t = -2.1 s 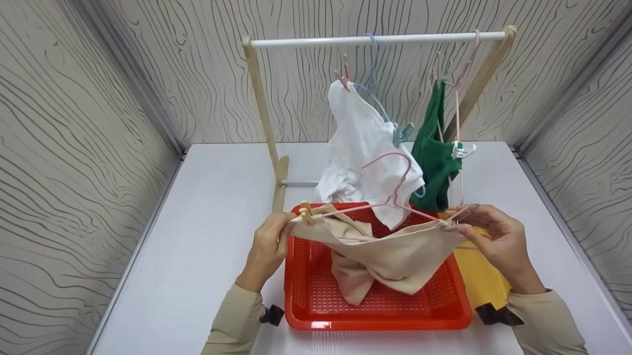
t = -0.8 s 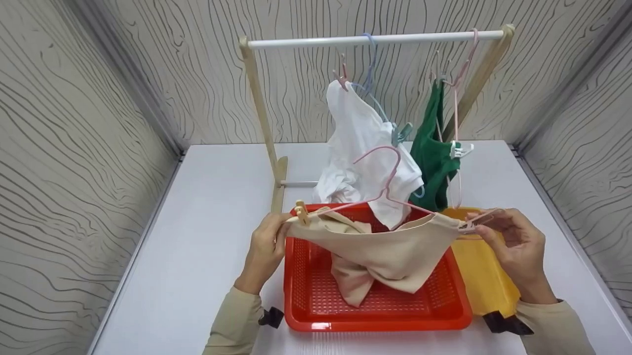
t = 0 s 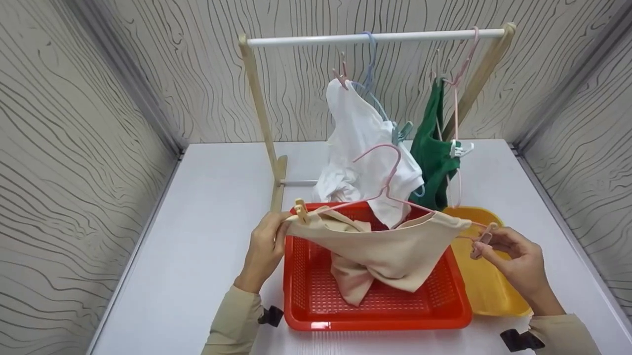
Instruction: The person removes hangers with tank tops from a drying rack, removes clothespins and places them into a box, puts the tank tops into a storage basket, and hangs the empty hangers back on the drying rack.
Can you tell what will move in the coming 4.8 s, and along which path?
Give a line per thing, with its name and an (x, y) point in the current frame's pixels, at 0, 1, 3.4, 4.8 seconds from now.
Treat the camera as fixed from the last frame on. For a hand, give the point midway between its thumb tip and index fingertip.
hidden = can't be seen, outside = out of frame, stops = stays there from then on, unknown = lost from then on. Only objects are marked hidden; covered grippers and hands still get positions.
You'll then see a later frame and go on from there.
dusty pink clothespin: (483, 240) (475, 259) (467, 278) hidden
right hand: (485, 249) (476, 264) (467, 288) (453, 263)

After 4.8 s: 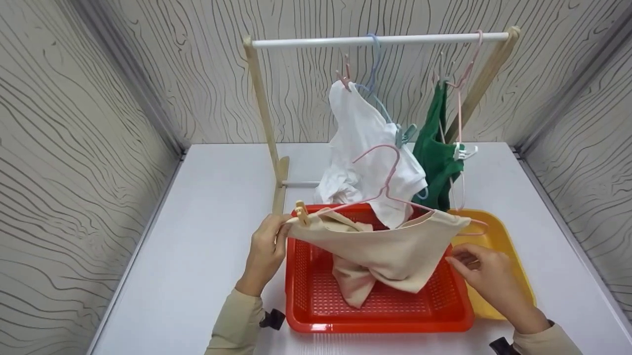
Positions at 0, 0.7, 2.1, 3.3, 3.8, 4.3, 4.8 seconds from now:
pink wire hanger: (383, 200) (383, 199) (388, 202) (395, 206) stops
beige tank top: (379, 252) (379, 253) (376, 252) (366, 275) stops
right hand: (455, 266) (427, 264) (356, 254) (318, 229) (316, 222) stops

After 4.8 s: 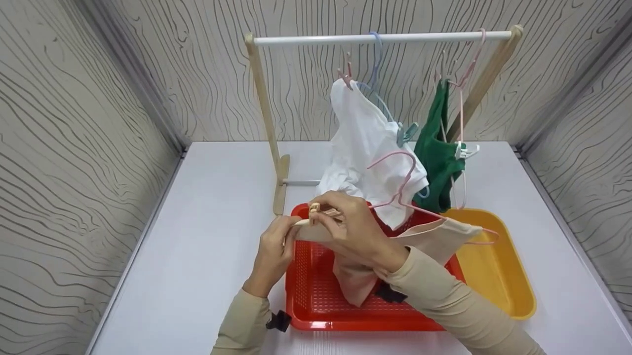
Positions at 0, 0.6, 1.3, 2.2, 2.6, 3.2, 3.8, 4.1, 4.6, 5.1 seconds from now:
pink wire hanger: (396, 204) (391, 201) (387, 199) (384, 196) stops
beige tank top: (363, 273) (362, 272) (407, 247) (372, 251) (376, 248) stops
pale orange clothespin: (314, 211) (318, 217) (331, 229) (380, 238) (405, 238) (431, 238) (458, 238) (467, 240) (470, 248) (467, 261)
right hand: (317, 222) (320, 225) (333, 237) (383, 248) (407, 250) (435, 248) (460, 248) (470, 249) (473, 256) (475, 269)

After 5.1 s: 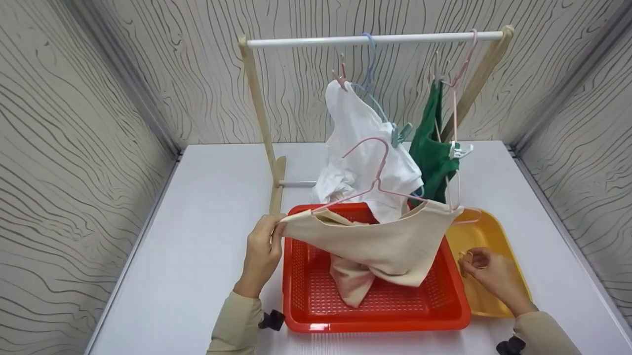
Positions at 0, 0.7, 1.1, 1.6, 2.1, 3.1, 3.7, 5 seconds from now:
pink wire hanger: (376, 193) (375, 193) (376, 194) (377, 194) (378, 194) (378, 198) (380, 199) (382, 205)
pale orange clothespin: (463, 260) (467, 277) (470, 282) (471, 284) stops
right hand: (471, 267) (472, 283) (473, 287) (475, 286) (474, 278) (491, 247) (486, 236) (456, 235)

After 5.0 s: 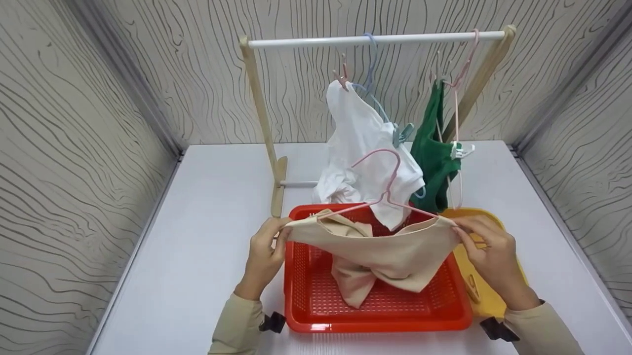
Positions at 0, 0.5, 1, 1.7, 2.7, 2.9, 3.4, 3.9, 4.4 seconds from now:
pink wire hanger: (383, 205) (378, 208) (367, 212) (362, 215) (357, 212) (355, 211) (352, 207) stops
right hand: (458, 235) (455, 235) (444, 236) (444, 238) (473, 237) (479, 237) (484, 241) (484, 245) (474, 252)

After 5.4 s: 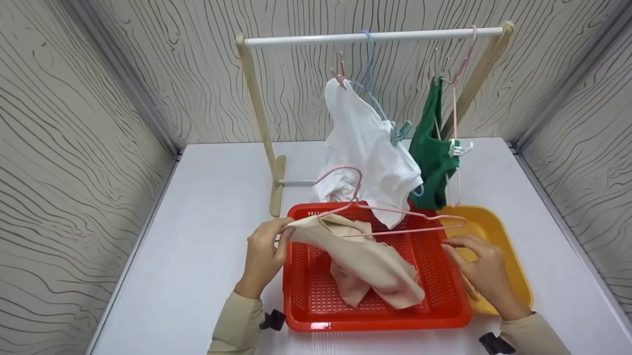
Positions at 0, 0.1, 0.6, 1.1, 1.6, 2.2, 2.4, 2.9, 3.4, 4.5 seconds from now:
pink wire hanger: (354, 209) (356, 210) (361, 214) (367, 220) (369, 223) (370, 221) (372, 219) (390, 217) (408, 208) (401, 195)
left hand: (302, 234) (303, 234) (308, 235) (311, 237) (312, 238) (314, 240) (312, 238) (306, 233) (297, 231) (321, 263)
right hand: (451, 254) (451, 253) (461, 249) (468, 242) (459, 252) (465, 253) (469, 253) (490, 253) (510, 251) (503, 245)

